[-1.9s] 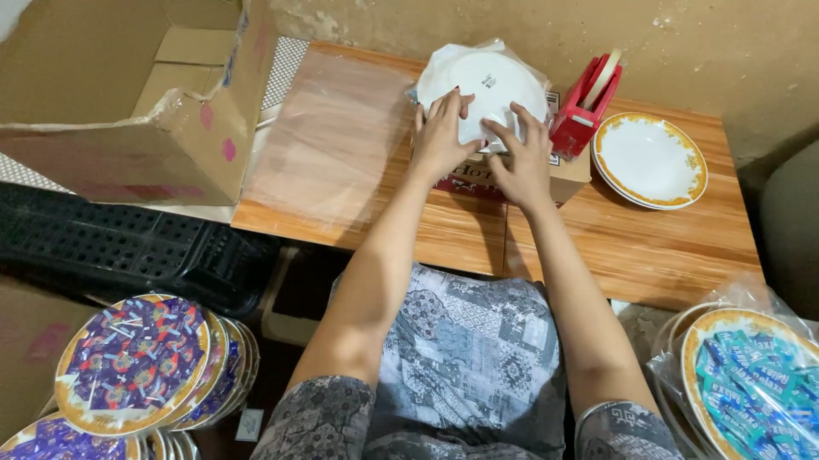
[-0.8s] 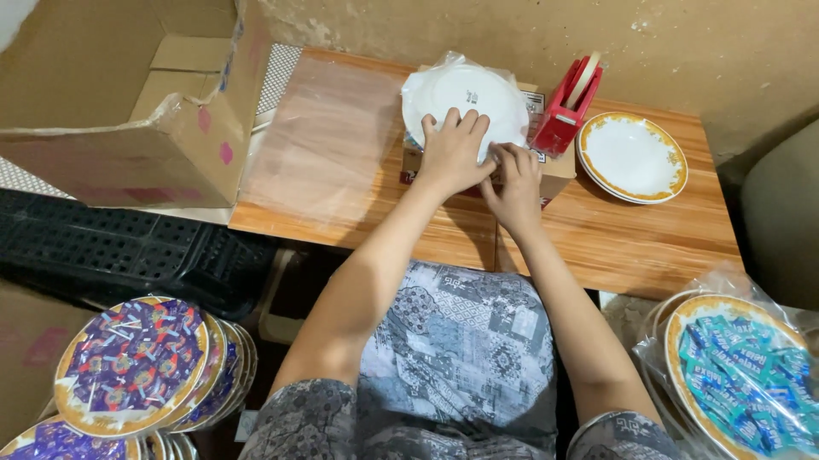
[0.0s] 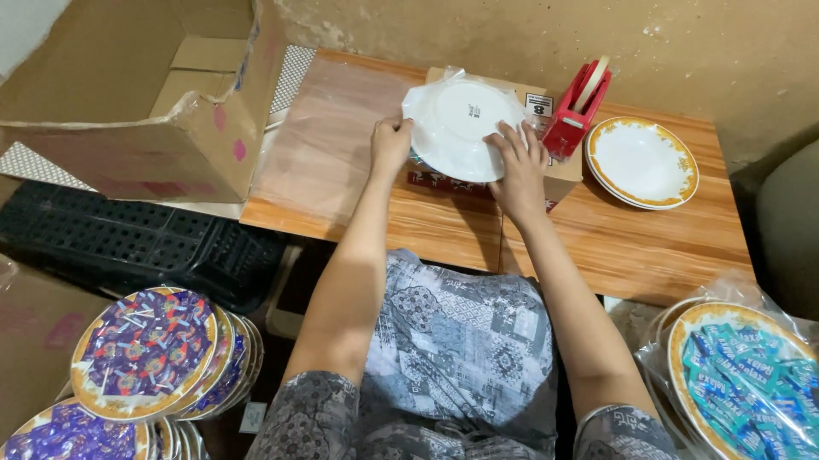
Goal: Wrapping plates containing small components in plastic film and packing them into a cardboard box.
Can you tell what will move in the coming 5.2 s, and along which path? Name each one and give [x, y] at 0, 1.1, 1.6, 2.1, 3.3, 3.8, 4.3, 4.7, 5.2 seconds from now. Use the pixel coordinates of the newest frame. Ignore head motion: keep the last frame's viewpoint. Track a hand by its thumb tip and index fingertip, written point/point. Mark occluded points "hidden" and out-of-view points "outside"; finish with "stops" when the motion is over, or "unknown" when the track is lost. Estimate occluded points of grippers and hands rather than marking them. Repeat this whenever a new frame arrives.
gold-rimmed plate of teal candies in plastic film: [468, 125] [466, 116] [396, 126] [464, 114] [449, 134] stops
large empty cardboard box: [147, 96] [147, 96] [147, 96] [147, 96] [145, 98] [149, 91] [120, 99] [90, 97] outside
left hand: [412, 120]/[410, 128] [390, 98]/[379, 86] [340, 129]/[321, 113] [410, 116]/[394, 98] [187, 167]/[101, 123] [187, 168]/[121, 134] [167, 196]/[83, 145] [125, 208]/[33, 171] outside
right hand: [493, 174]/[487, 140] [530, 129]/[508, 128] [451, 138]/[459, 134] [500, 146]/[539, 141] [216, 182]/[182, 110] [185, 170]/[174, 121] [180, 178]/[182, 116] [150, 192]/[148, 142] outside

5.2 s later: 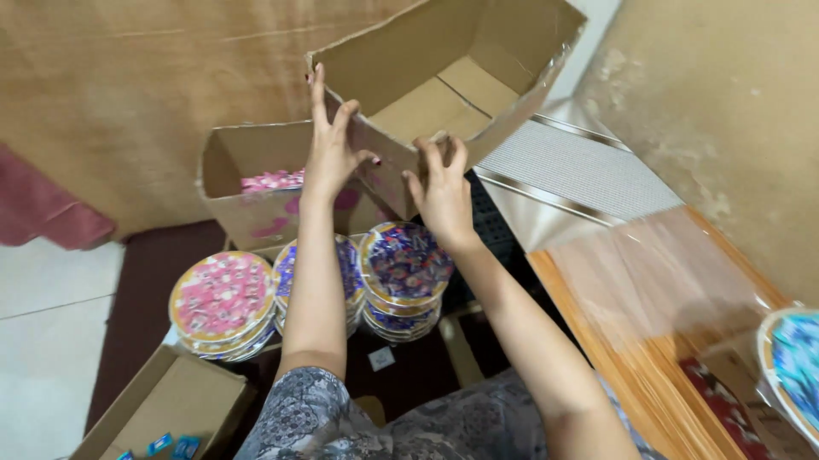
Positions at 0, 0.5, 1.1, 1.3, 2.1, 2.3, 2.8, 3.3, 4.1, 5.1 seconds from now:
gold-rimmed plate of teal candies in plastic film: [796, 364] [796, 364] [796, 364] [796, 364] [796, 364] [796, 364] [796, 364] outside outside [613, 208]
large empty cardboard box: [442, 92] [390, 116] [412, 110] [409, 110] [288, 109] [374, 106] stops
left hand: [379, 153]/[360, 109] [310, 166]/[282, 110] [357, 150]/[322, 112] [325, 139]/[293, 117] [224, 130]/[169, 96] [291, 128]/[247, 98] [598, 212]/[603, 185] [815, 363]/outside [768, 324]/[747, 306] [560, 204]/[551, 193]
right hand: [406, 174]/[416, 143] [352, 195]/[358, 130] [357, 203]/[357, 147] [394, 191]/[398, 138] [420, 195]/[430, 151] [454, 199]/[469, 160] [686, 263]/[732, 239] outside outside [629, 251]/[642, 240]

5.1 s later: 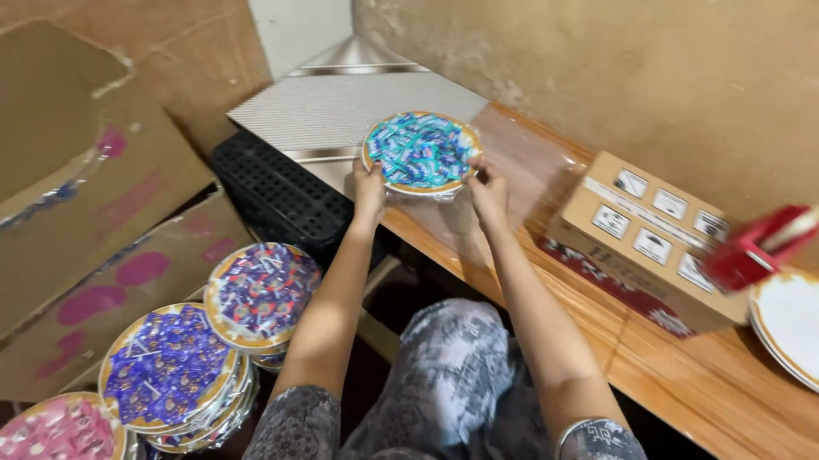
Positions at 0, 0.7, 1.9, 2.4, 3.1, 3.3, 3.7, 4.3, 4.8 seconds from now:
gold-rimmed plate of teal candies in plastic film: [421, 152] [364, 150] [363, 144] [371, 122] [391, 114] [412, 108] [428, 99] [432, 93] [435, 82]
left hand: [382, 161]/[371, 153] [330, 162]/[322, 160] [379, 201]/[372, 171] [388, 176]/[381, 149] [394, 165]/[384, 140] [410, 165]/[403, 129] [425, 167]/[420, 134] [420, 162]/[421, 129] [429, 150]/[425, 117]
right hand: [463, 175]/[468, 159] [405, 170]/[404, 150] [386, 211]/[377, 184] [388, 191]/[389, 163] [404, 180]/[409, 151] [416, 176]/[424, 151] [432, 165]/[442, 144] [429, 157]/[437, 129] [437, 151]/[447, 128]

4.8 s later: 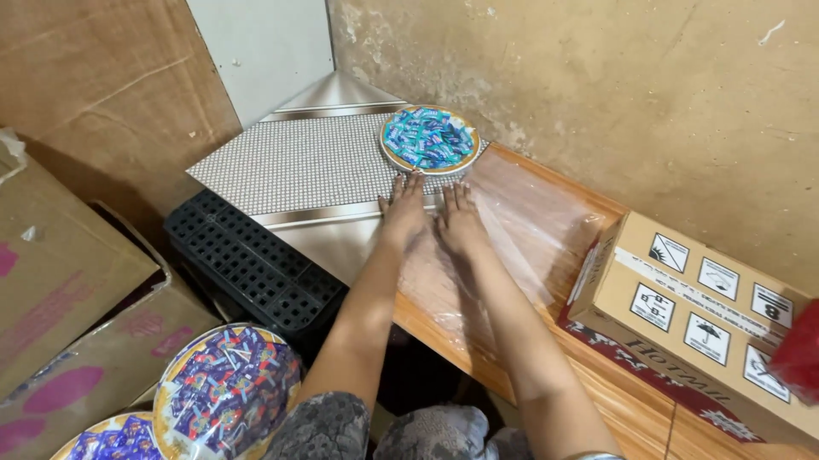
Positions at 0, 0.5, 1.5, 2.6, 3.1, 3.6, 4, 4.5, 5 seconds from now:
clear plastic sheets: [512, 236] [486, 239] [462, 243] [410, 257] [339, 249] [304, 248] [276, 239] [285, 238] [276, 230]
left hand: [426, 215]/[420, 177] [437, 206]/[413, 215] [400, 239]/[380, 235] [337, 266]/[330, 253] [265, 259]/[254, 252] [230, 233]/[199, 212] [348, 270]/[324, 226] [340, 293]/[344, 245] [321, 262]/[327, 235]
right hand: [435, 217]/[446, 188] [482, 253]/[492, 240] [489, 269]/[518, 258] [468, 266]/[491, 253] [388, 293]/[387, 267] [346, 269]/[354, 240] [340, 256]/[342, 230] [361, 253]/[371, 233] [337, 250]/[346, 219]

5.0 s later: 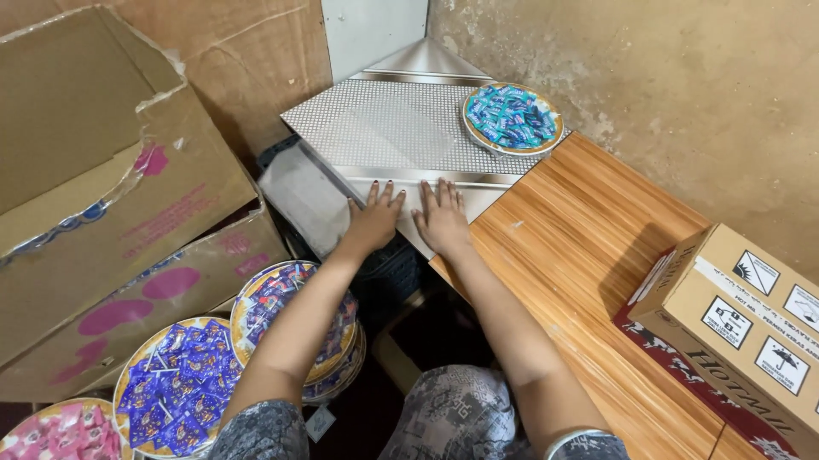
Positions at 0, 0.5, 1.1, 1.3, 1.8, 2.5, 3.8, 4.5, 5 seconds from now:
clear plastic sheets: [356, 181] [326, 159] [333, 168] stops
left hand: [394, 220]/[403, 195] [372, 183]/[380, 172] [486, 207]/[495, 188] [578, 244]/[591, 226] [810, 433]/outside outside outside outside outside
right hand: [412, 210]/[424, 183] [400, 203]/[409, 181] [522, 213]/[527, 189] [593, 244]/[598, 214] outside outside outside outside outside

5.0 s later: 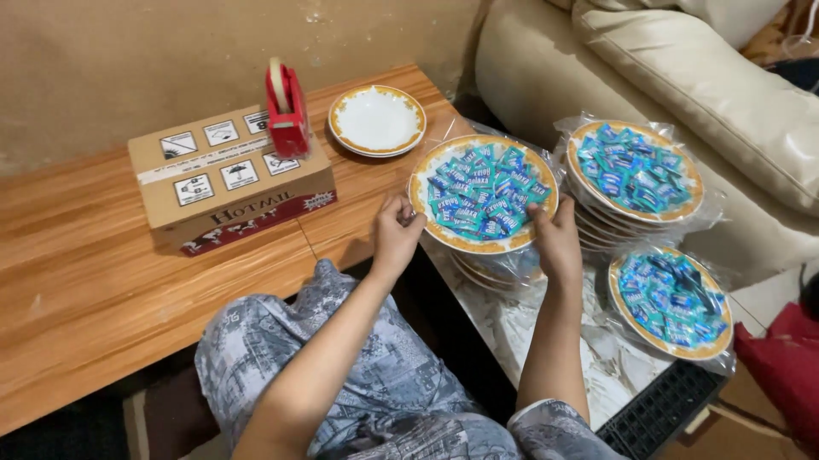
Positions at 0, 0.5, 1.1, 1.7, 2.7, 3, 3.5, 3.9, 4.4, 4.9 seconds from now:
gold-rimmed plate of teal candies in loose plastic film: [484, 193] [282, 188] [205, 199] [200, 190] [187, 199] [183, 197] [177, 198] [175, 201] [171, 196] [179, 191]
left hand: [419, 215]/[405, 217] [212, 223]/[192, 233] [118, 241]/[107, 206] [209, 230]/[226, 220] [130, 230]/[137, 230] [128, 233]/[115, 240] [124, 235]/[94, 236] [122, 235]/[94, 236] [120, 222]/[95, 223] [141, 207]/[109, 213]
right hand: [527, 203]/[542, 196] [344, 210]/[360, 188] [263, 206]/[278, 178] [276, 182]/[272, 177] [265, 204]/[258, 189] [260, 183]/[247, 172] [258, 181]/[247, 165] [249, 194]/[231, 147] [265, 200]/[241, 175] [275, 161]/[302, 120]

